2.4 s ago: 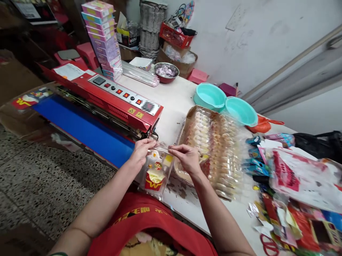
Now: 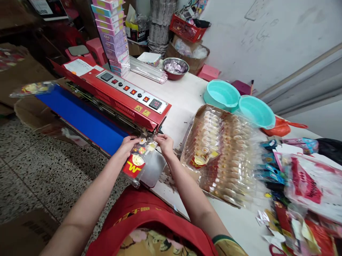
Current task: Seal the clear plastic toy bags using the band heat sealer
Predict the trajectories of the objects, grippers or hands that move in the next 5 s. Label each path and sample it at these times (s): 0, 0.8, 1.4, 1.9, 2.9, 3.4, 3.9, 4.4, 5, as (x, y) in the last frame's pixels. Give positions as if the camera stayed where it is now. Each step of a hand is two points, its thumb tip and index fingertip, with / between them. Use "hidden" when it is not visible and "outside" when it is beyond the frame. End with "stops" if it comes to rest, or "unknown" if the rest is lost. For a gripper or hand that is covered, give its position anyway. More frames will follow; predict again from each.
clear toy bag with red fries card: (139, 158) (95, 126) (95, 126) (95, 126) hidden hidden hidden hidden hidden
clear toy bag with red fries card: (203, 158) (211, 156) (169, 154) (150, 157) (145, 159) (146, 159) (146, 159) (148, 158) (148, 158)
left hand: (146, 138)/(140, 139) (149, 144)/(146, 138) (153, 157)/(150, 149) (131, 152)/(130, 150) (142, 173)/(143, 154) stops
right hand: (153, 138)/(158, 137) (219, 149)/(224, 152) (201, 149)/(197, 154) (170, 157)/(171, 159) (155, 163)/(154, 162) (153, 157)/(153, 159) (147, 161)/(146, 162) (166, 152)/(166, 149) (166, 146)/(168, 145)

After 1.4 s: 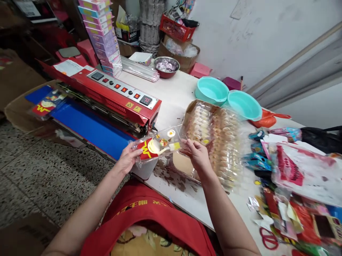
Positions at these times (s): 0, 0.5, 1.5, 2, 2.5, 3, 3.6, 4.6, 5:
clear toy bag with red fries card: (159, 145) (141, 150) (137, 153) (138, 153) (138, 153) (140, 151) (140, 151) (140, 151) (137, 153)
left hand: (144, 150)/(141, 143) (123, 146)/(122, 145) (136, 167)/(136, 148) (136, 167)/(136, 150) (136, 165)/(135, 149) (136, 166)/(135, 149) (137, 166)/(135, 150) (136, 153)/(139, 152) (145, 148)/(144, 148)
right hand: (187, 139)/(185, 144) (160, 149)/(162, 151) (147, 156)/(146, 155) (145, 151)/(145, 153) (140, 155)/(139, 156) (158, 145)/(157, 143) (157, 139)/(159, 139) (146, 156)/(156, 139) (146, 155)/(150, 143)

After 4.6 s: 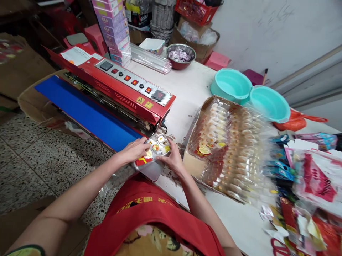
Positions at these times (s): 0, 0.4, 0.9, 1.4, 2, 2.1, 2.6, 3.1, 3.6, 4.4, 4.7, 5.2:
clear toy bag with red fries card: (151, 152) (148, 155) (144, 164) (144, 162) (136, 143) (125, 140) (97, 116) (97, 116) (97, 116) hidden hidden hidden
clear toy bag with red fries card: (208, 148) (208, 148) (208, 148) (208, 148) (208, 148) (208, 148) (214, 146) (197, 156) (155, 162) (125, 140) (46, 76) (46, 76)
clear toy bag with red fries card: hidden hidden hidden hidden hidden hidden hidden hidden (209, 140) (209, 140) (211, 141) (200, 148)
left hand: (145, 152)/(148, 151) (155, 148)/(154, 148) (155, 140)/(153, 139) (155, 133)/(150, 137) (138, 127)/(133, 125) (127, 123)/(120, 120) (151, 137)/(149, 134) (193, 138)/(187, 123) (160, 132)/(157, 132) (128, 122)/(121, 119) (135, 126)/(129, 121) (192, 131)/(188, 121)
right hand: (156, 156)/(167, 138) (157, 156)/(161, 142) (159, 149)/(160, 150) (158, 144)/(160, 145) (162, 126)/(165, 126) (182, 131)/(190, 127) (227, 139)/(231, 142) (212, 139)/(213, 138) (169, 140)/(171, 139) (183, 127)/(193, 120) (222, 134)/(229, 135) (225, 139)/(226, 138)

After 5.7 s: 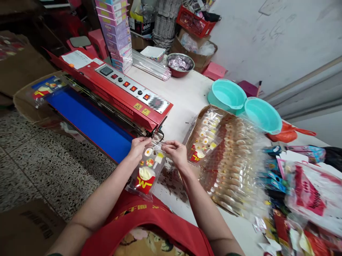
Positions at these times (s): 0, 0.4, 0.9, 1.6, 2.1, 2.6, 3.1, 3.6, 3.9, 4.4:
clear toy bag with red fries card: (148, 169) (130, 152) (99, 124) (99, 124) (99, 124) hidden hidden hidden hidden hidden
clear toy bag with red fries card: (202, 150) (202, 150) (208, 147) (160, 165) (144, 170) (141, 173) (139, 174) (136, 176) (137, 175) (136, 168)
left hand: (154, 137)/(150, 140) (133, 132)/(127, 130) (145, 141)/(139, 133) (161, 156)/(160, 146) (152, 154)/(144, 142) (150, 156)/(145, 154) (145, 157)/(142, 146) (146, 147)/(145, 146) (146, 146)/(143, 145) (148, 138)/(145, 140)
right hand: (162, 146)/(166, 145) (163, 133)/(167, 130) (198, 145)/(226, 145) (176, 147)/(178, 143) (161, 151)/(164, 153) (158, 154)/(160, 157) (158, 153)/(160, 158) (155, 156)/(159, 160) (155, 156)/(161, 159) (155, 149)/(160, 151)

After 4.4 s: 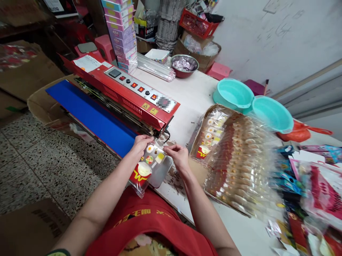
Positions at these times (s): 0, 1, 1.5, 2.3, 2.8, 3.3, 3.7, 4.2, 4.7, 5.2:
clear toy bag with red fries card: (146, 166) (110, 128) (110, 128) (110, 128) hidden hidden hidden hidden hidden hidden
clear toy bag with red fries card: (206, 146) (210, 145) (209, 145) (172, 172) (156, 173) (146, 158) (128, 139) (103, 117) stops
clear toy bag with red fries card: hidden hidden hidden (208, 143) (208, 143) (208, 143) (208, 143) (215, 144) (169, 166) (156, 169)
left hand: (156, 137)/(153, 139) (138, 136)/(134, 130) (156, 150)/(154, 145) (165, 172)/(164, 160) (158, 141)/(155, 142) (151, 136)/(145, 135) (126, 124)/(118, 120) (174, 150)/(170, 142) (168, 164)/(168, 152) (160, 152)/(156, 147)
right hand: (163, 147)/(168, 149) (199, 149)/(222, 146) (196, 147)/(218, 144) (184, 151)/(185, 141) (167, 150)/(168, 149) (160, 138)/(165, 137) (201, 139)/(223, 139) (199, 151)/(231, 144) (187, 151)/(188, 141) (171, 151)/(172, 152)

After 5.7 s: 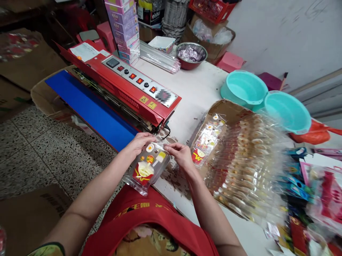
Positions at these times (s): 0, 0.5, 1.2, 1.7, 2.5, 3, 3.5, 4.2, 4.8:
clear toy bag with red fries card: (148, 166) (144, 157) (111, 126) (83, 105) (83, 105) hidden hidden hidden hidden
clear toy bag with red fries card: (205, 144) (205, 144) (209, 141) (193, 156) (150, 169) (139, 152) (115, 124) (91, 106) (91, 106)
clear toy bag with red fries card: hidden hidden hidden (207, 136) (207, 136) (207, 136) (207, 137) (181, 151) (150, 168)
left hand: (158, 138)/(155, 138) (152, 134)/(147, 133) (136, 128)/(130, 121) (183, 155)/(180, 141) (158, 138)/(155, 139) (149, 133)/(145, 132) (126, 121)/(114, 113) (184, 154)/(181, 140) (157, 140)/(157, 140)
right hand: (165, 147)/(165, 146) (161, 137)/(166, 136) (193, 147)/(217, 147) (182, 157)/(223, 145) (165, 144)/(167, 146) (158, 133)/(163, 132) (198, 140)/(220, 142) (177, 159)/(211, 145) (165, 148)/(166, 149)

